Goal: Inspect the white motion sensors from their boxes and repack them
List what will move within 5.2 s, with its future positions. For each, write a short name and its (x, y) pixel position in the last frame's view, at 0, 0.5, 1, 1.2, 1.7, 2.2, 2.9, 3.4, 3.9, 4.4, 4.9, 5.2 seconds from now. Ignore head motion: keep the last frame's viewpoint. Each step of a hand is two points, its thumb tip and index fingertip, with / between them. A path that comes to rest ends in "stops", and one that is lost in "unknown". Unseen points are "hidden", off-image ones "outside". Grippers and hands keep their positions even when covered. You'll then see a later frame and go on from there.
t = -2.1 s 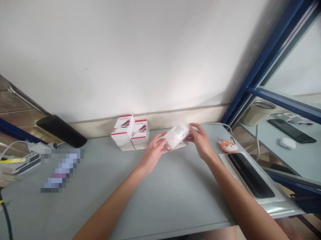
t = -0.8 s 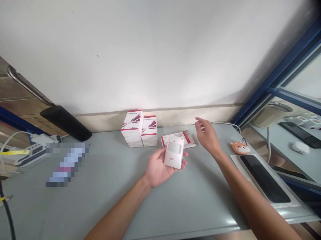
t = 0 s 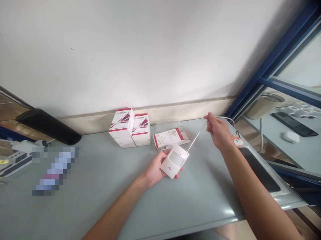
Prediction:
white motion sensor: (175, 161) (172, 164) (174, 163) (174, 164) (173, 164) (169, 160) (163, 153) (162, 152) (153, 146) (155, 147) (155, 146) (158, 148)
clear plastic bag: (168, 127) (168, 127) (168, 127) (168, 127) (168, 127) (168, 127) (168, 127) (168, 127) (168, 127) (168, 127) (179, 124) (176, 132)
left hand: (168, 154)/(179, 156) (168, 157)/(180, 157) (168, 157)/(180, 156) (168, 159)/(179, 156) (167, 157)/(176, 154) (163, 153)/(171, 151) (156, 150)/(164, 144) (156, 150)/(162, 143) (146, 146)/(156, 141) (148, 146)/(158, 142) (148, 145)/(158, 138) (150, 146)/(160, 141)
right hand: (208, 112)/(203, 119) (226, 109)/(221, 117) (230, 108)/(227, 121) (227, 108)/(223, 117) (220, 111)/(224, 118) (200, 118)/(204, 123) (179, 133)/(176, 134) (184, 123)/(176, 126) (191, 121)/(185, 120) (191, 121)/(186, 119) (195, 119)/(196, 115) (194, 122)/(193, 117)

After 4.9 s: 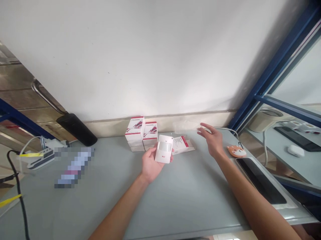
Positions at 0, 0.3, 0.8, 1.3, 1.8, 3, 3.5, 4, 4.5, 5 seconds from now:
white motion sensor: (164, 149) (166, 150) (170, 155) (172, 154) (175, 150) (173, 150) (173, 148) (173, 149) (167, 144) (168, 144)
clear plastic bag: (187, 127) (184, 133) (181, 133) (177, 128) (180, 135) (172, 143) (172, 142) (172, 143) (164, 139) (166, 139)
left hand: (158, 147)/(167, 142) (160, 148)/(168, 145) (165, 148)/(169, 140) (167, 149)/(169, 144) (170, 150)/(171, 145) (172, 158)/(171, 150) (174, 156)/(172, 147) (176, 157)/(173, 147) (163, 144)/(163, 136) (162, 145)/(165, 138)
right hand: (200, 128)/(201, 124) (198, 130)/(198, 126) (197, 131)/(196, 127) (193, 132)/(190, 126) (180, 150)/(176, 145) (177, 158)/(177, 156) (177, 159)/(177, 157) (177, 159)/(176, 158) (182, 143)/(180, 138) (182, 141)/(181, 144)

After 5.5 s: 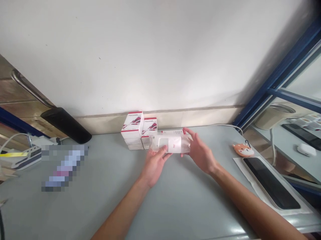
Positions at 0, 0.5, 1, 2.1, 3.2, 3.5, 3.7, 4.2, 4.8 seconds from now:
white motion sensor: (170, 144) (179, 150) (177, 157) (175, 148) (171, 158) (194, 130) (203, 126) (194, 130) (174, 135)
clear plastic bag: (170, 143) (179, 149) (177, 157) (174, 148) (171, 157) (194, 126) (203, 124) (195, 127) (177, 133)
red and white sensor box: (173, 133) (173, 133) (173, 133) (173, 133) (173, 133) (173, 133) (181, 136) (178, 145) (169, 150)
left hand: (167, 146)/(163, 135) (177, 159)/(173, 144) (179, 166)/(178, 147) (168, 144)/(172, 146) (164, 143)/(159, 162) (179, 128)/(178, 130) (186, 143)/(182, 128) (184, 152)/(180, 133) (180, 153)/(162, 143)
right hand: (190, 136)/(182, 133) (188, 139)/(185, 143) (181, 149)/(180, 150) (186, 138)/(188, 147) (177, 171)/(173, 145) (192, 141)/(193, 124) (198, 130)/(203, 118) (192, 137)/(196, 126) (180, 155)/(176, 147)

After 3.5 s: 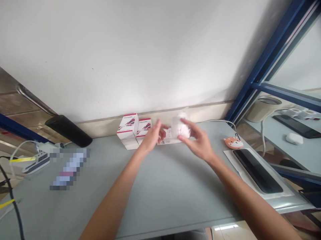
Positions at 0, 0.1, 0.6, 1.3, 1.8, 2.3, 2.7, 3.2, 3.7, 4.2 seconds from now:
white motion sensor: (181, 128) (192, 123) (181, 128) (163, 133) hidden hidden hidden hidden hidden hidden
clear plastic bag: (181, 124) (192, 121) (182, 125) (166, 132) hidden hidden hidden hidden hidden hidden
red and white sensor box: (168, 137) (173, 135) (170, 143) (160, 148) (162, 148) (162, 150) (165, 151) (165, 150) (164, 150) (162, 148)
left hand: (168, 127)/(169, 129) (177, 140)/(174, 126) (176, 148)/(170, 132) (170, 149)/(153, 141) (173, 152)/(155, 145) unknown
right hand: (179, 138)/(180, 122) (187, 128)/(192, 116) (179, 135)/(184, 124) (169, 151)/(166, 144) (170, 151)/(168, 140) (172, 153)/(168, 140) (173, 150)/(164, 143) (172, 145)/(170, 134) (171, 149)/(166, 146) (167, 157)/(164, 140)

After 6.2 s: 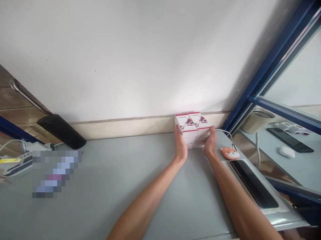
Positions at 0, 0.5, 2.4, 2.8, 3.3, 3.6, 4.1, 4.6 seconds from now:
red and white sensor box: (199, 125) (199, 125) (200, 139) stops
red and white sensor box: (183, 127) (184, 126) (150, 158) (151, 152) (154, 155) (155, 154) (158, 157) (156, 158)
stack of red and white boxes: (191, 140) (192, 139) (195, 192) stops

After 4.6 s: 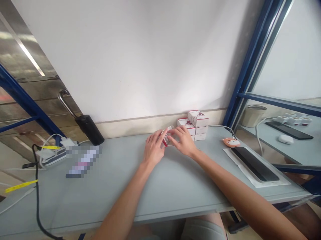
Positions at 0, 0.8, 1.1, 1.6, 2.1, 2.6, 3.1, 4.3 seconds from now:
red and white sensor box: (165, 139) (165, 136) (166, 137) (166, 137) (166, 137) (167, 137) (164, 141) (152, 136)
left hand: (160, 144)/(167, 130) (158, 143)/(162, 129) (158, 144)/(162, 128) (159, 144)/(164, 129) (158, 144)/(163, 129) (158, 144)/(164, 129) (159, 145)/(168, 131) (148, 139)/(156, 130)
right hand: (169, 138)/(167, 134) (190, 124)/(189, 124) (180, 129)/(177, 129) (165, 146)/(165, 146) (192, 121)/(191, 122) (185, 126)/(183, 126) (171, 141)/(170, 143) (178, 129)/(178, 133)

